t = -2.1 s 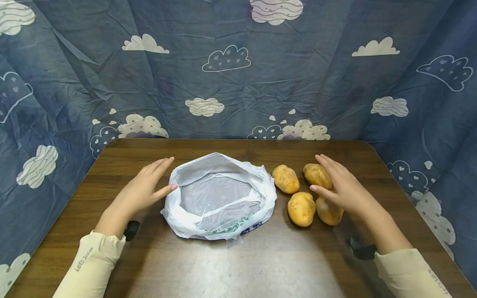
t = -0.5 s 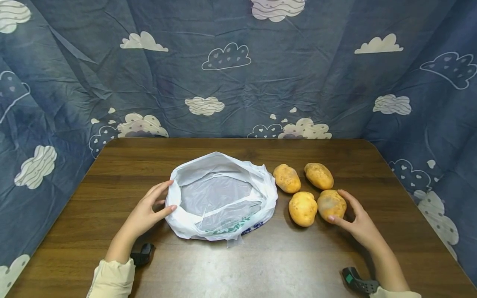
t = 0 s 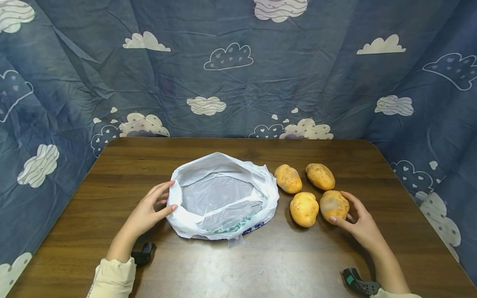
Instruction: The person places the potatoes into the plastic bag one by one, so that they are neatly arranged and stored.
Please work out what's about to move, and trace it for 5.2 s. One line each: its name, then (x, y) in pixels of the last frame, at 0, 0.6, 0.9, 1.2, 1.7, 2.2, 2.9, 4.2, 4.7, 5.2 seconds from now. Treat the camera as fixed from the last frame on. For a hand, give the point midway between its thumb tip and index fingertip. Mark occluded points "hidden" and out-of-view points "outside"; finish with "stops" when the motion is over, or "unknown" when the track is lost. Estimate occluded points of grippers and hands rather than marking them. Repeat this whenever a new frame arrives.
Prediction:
yellow potato with a gray patch: (334, 207) (339, 201) (337, 198) (332, 194) (309, 186) (279, 181) (237, 180) (202, 182) stops
right hand: (341, 203) (346, 200) (345, 197) (340, 194) (317, 185) (287, 181) (244, 179) (208, 180) (207, 181) (212, 180)

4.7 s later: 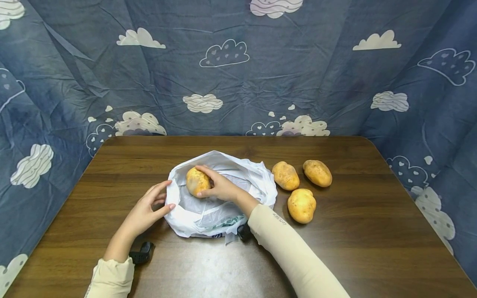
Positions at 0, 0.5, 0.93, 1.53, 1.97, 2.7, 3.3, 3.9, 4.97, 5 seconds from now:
right hand: (205, 179) (209, 178) (216, 178) (232, 180) (258, 183) (297, 191) (312, 196) stops

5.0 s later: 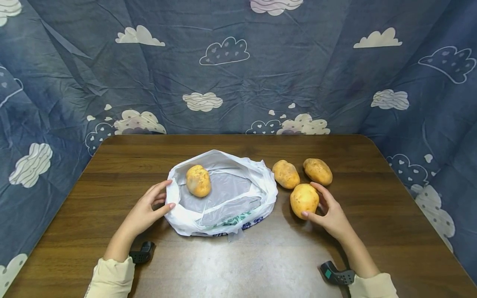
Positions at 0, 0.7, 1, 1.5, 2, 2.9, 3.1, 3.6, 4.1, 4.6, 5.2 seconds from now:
round yellow potato: (304, 201) (298, 194) (291, 190) (269, 181) (240, 173) (220, 175) stops
right hand: (313, 197) (306, 191) (300, 186) (276, 177) (248, 170) (227, 170) (228, 170) (228, 170) (229, 169) (236, 166) (262, 162)

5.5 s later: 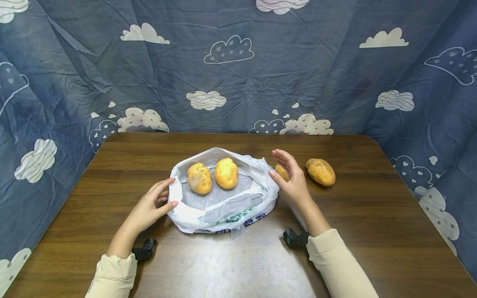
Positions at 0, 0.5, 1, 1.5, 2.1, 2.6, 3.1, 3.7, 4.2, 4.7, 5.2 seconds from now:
long oval brownish potato: (320, 172) (320, 172) (320, 172) (320, 172) (320, 171) (322, 172) (324, 169) (317, 164) (299, 164) (280, 168) (259, 176)
right hand: (280, 162) (300, 161) (316, 162) (331, 165) (331, 171) (332, 171) (333, 170) (327, 166) (309, 166) (290, 171) (270, 179)

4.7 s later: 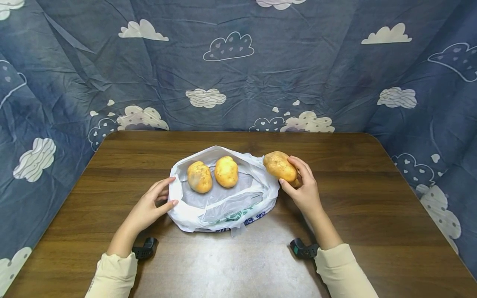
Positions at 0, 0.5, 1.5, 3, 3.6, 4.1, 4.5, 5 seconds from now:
long oval brownish potato: (280, 167) (260, 175) (230, 191) (208, 204) (211, 208) stops
right hand: (291, 169) (270, 178) (242, 191) (219, 200) (220, 199) (224, 193) (239, 181) (264, 170)

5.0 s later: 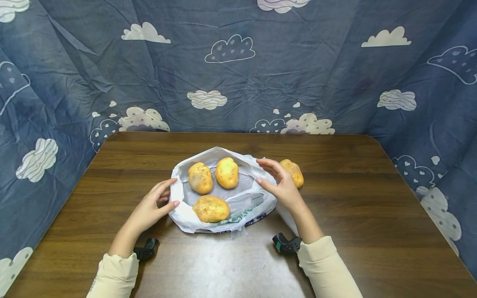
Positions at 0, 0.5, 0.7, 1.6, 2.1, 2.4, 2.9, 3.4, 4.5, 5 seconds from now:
lumpy golden potato: (291, 174) (291, 174) (291, 174) (290, 174) (290, 172) (289, 170) (284, 164) (266, 169) (244, 192) (242, 198)
right hand: (265, 171) (289, 164) (295, 165) (298, 171) (298, 170) (298, 168) (292, 164) (276, 169) (252, 188) (252, 191)

